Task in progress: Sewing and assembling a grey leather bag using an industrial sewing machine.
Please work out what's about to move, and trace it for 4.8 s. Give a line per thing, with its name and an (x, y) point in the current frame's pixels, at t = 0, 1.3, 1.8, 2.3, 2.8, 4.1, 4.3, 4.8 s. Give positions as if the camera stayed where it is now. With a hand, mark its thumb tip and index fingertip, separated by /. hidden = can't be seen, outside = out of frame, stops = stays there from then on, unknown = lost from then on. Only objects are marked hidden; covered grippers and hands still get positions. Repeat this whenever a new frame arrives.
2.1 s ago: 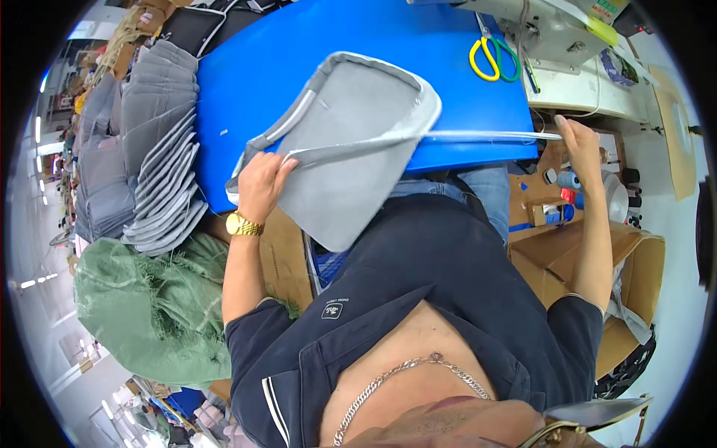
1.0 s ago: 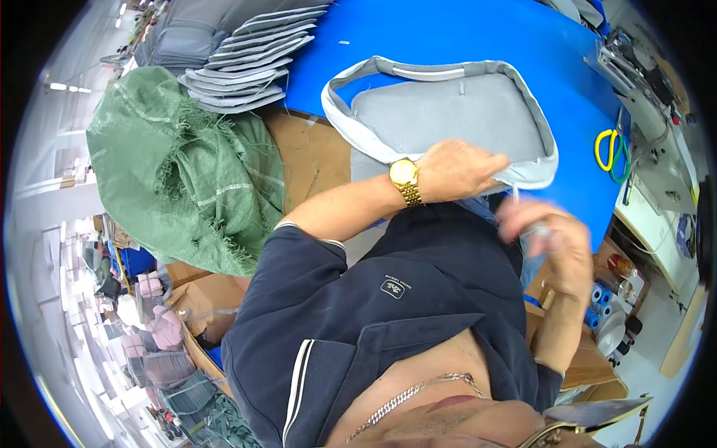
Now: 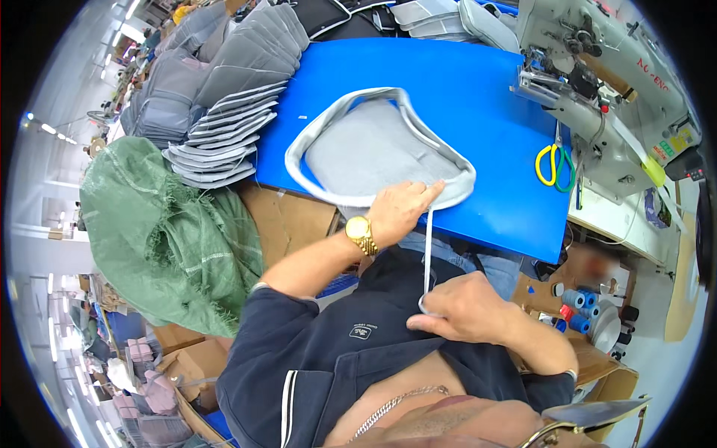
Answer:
grey fabric bag panel: (375, 155) (397, 158) (358, 149) (352, 155) (351, 130) (394, 137) stops
grey zippered gusset loop: (379, 151) (385, 129) (407, 129) (414, 122) (409, 85) (370, 126) (368, 144) (477, 130)
thin grey binding strip: (428, 267) (444, 211) (438, 237) (474, 257) (593, 248) hidden hidden hidden
left hand: (419, 205)/(441, 183) (391, 121)/(381, 110) (475, 146)/(471, 118) (462, 160)/(466, 128) (278, 67)/(278, 67) (363, 179)/(380, 153) (382, 219)/(405, 205) (331, 115)/(340, 107)
right hand: (424, 328)/(452, 317) (508, 192)/(490, 187) (476, 196)/(459, 212) (480, 205)/(463, 207) (622, 198)/(610, 221) (444, 187)/(449, 153) (428, 170)/(415, 140) (580, 100)/(557, 114)

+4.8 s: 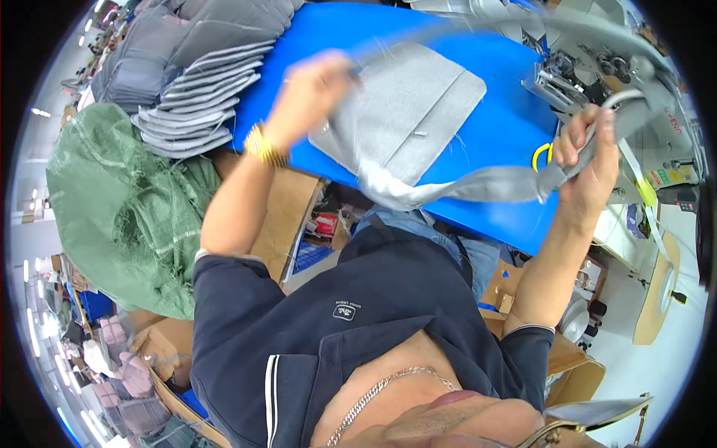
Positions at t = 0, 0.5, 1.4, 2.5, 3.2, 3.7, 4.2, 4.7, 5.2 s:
grey fabric bag panel: (401, 112) (393, 120) (426, 157) (433, 146) (437, 138) (437, 137) (441, 133) (476, 103) (500, 98)
grey zippered gusset loop: (493, 123) (431, 123) (423, 145) (426, 129) (434, 120) (435, 119) (439, 116) (477, 96) (505, 93)
left hand: (331, 83)/(341, 75) (354, 81)/(344, 71) (457, 130)/(453, 121) (468, 127)/(468, 123) (477, 116)/(474, 112) (475, 116)/(475, 112) (480, 113)/(477, 108) (511, 80)/(506, 75) (524, 62)/(531, 60)
right hand: (607, 124)/(580, 130) (467, 156)/(453, 151) (461, 162)/(445, 162) (473, 148)/(477, 154) (477, 142)/(477, 154) (477, 140)/(477, 153) (479, 139)/(476, 145) (513, 110)/(511, 119) (540, 101)/(535, 113)

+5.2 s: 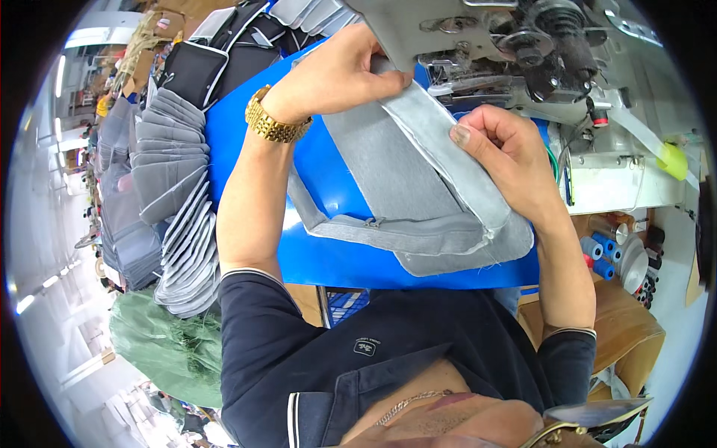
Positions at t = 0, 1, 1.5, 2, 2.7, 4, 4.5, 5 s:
grey fabric bag panel: (394, 170) (459, 173) (456, 160) (443, 145) (430, 131) (443, 205) (404, 162) (406, 160)
grey zippered gusset loop: (398, 157) (415, 150) (416, 158) (411, 149) (402, 146) (415, 203) (407, 181) (384, 184)
left hand: (403, 81)/(414, 61) (430, 164)/(446, 135) (440, 162)/(454, 121) (428, 142)/(447, 109) (433, 151)/(437, 117) (438, 147)/(443, 111) (438, 183)/(460, 150) (411, 231)/(427, 207)
right hand: (454, 132)/(460, 144) (454, 165)/(446, 123) (454, 131)/(441, 107) (445, 127)/(445, 132) (418, 136)/(429, 141) (446, 127)/(462, 142) (456, 184)/(476, 183) (450, 232)/(471, 238)

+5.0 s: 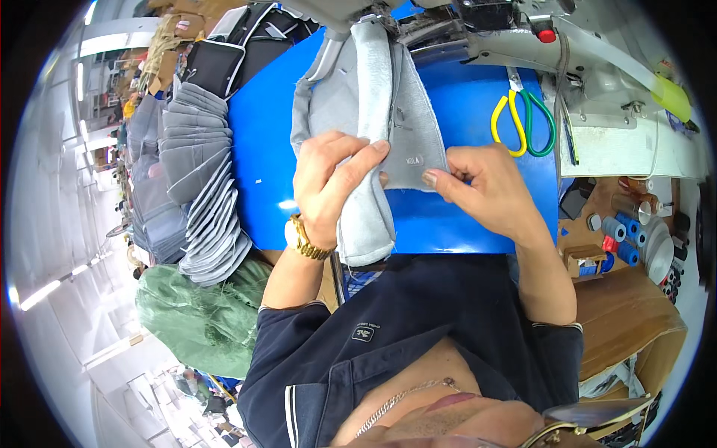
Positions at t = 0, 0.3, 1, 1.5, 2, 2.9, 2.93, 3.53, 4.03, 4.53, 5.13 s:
grey fabric bag panel: (375, 112) (358, 108) (326, 61) (333, 63) (375, 178) (400, 163) (400, 161) (432, 143) (381, 131) (362, 75) (357, 80)
grey zippered gusset loop: (356, 134) (370, 130) (351, 86) (361, 91) (391, 144) (404, 152) (403, 150) (392, 143) (392, 137) (379, 102) (377, 102)
left hand: (386, 178)/(388, 147) (398, 182)/(414, 142) (398, 103)/(399, 66) (405, 106)/(404, 64) (405, 94)/(405, 58) (388, 85)/(401, 51) (386, 84)/(400, 50) (407, 102)/(412, 73) (419, 199)/(431, 160) (404, 127)/(409, 90) (407, 149)/(413, 108)
right hand: (428, 180)/(455, 189) (426, 171)/(437, 182) (400, 82)/(412, 95) (389, 89)/(395, 97) (409, 85)/(423, 94) (413, 87)/(434, 100) (414, 85)/(433, 97) (428, 150)/(463, 151) (426, 190)/(442, 200) (409, 111)/(426, 128) (413, 122)/(427, 137)

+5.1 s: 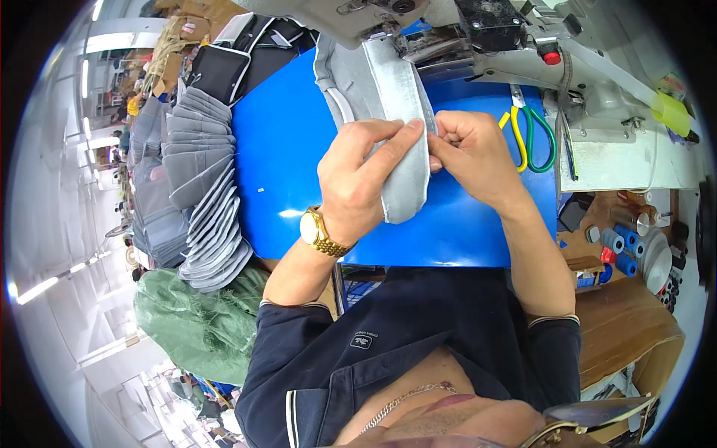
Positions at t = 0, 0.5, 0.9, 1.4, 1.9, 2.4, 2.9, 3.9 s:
grey fabric bag panel: (364, 95) (348, 59) (353, 70) (340, 85) (390, 165) (378, 144) (365, 122) (348, 89)
grey zippered gusset loop: (383, 118) (375, 95) (378, 102) (371, 120) (380, 147) (387, 139) (387, 135) (365, 95)
left hand: (411, 165)/(419, 126) (398, 110)/(410, 74) (419, 138)/(414, 90) (401, 120)/(409, 78) (409, 126)/(409, 87) (407, 135)/(419, 102) (399, 175)/(424, 151) (381, 119)/(384, 121)
right hand: (418, 139)/(431, 153) (406, 98)/(405, 107) (394, 106)/(390, 121) (405, 94)/(411, 109) (412, 106)/(435, 117) (434, 127)/(459, 132) (431, 167)/(447, 180) (420, 116)/(442, 129)

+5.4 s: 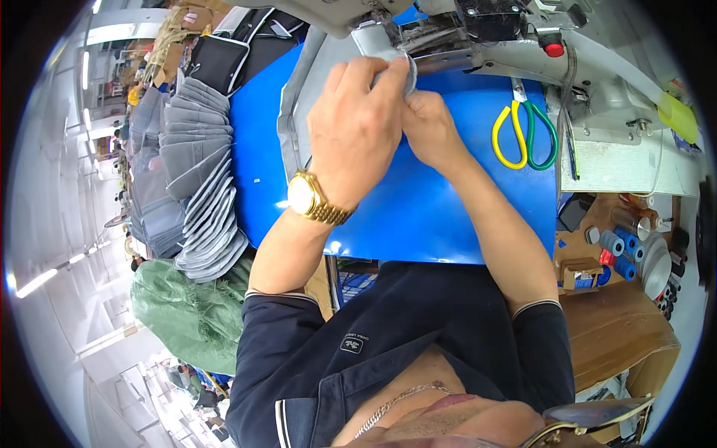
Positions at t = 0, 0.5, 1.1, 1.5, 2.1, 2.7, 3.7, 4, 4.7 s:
grey fabric bag panel: (319, 84) (348, 172) (380, 191) (389, 185) (386, 172) (390, 156) (348, 84) (344, 87) (345, 89)
grey zippered gusset loop: (347, 90) (365, 144) (400, 179) (413, 179) (404, 159) (409, 149) (369, 82) (360, 85) (358, 91)
left hand: (389, 96)/(401, 68) (381, 76)/(370, 81) (388, 72)/(388, 91) (383, 46)/(382, 64) (384, 73)/(388, 92) (411, 104)/(404, 115) (381, 41)/(391, 51) (399, 47)/(403, 55) (403, 83)/(391, 67)
right hand: (386, 96)/(385, 117) (395, 89)/(403, 116) (417, 104)/(428, 123) (424, 87)/(439, 112) (440, 99)/(445, 119) (442, 127)/(441, 102) (564, 115)/(556, 89) unknown

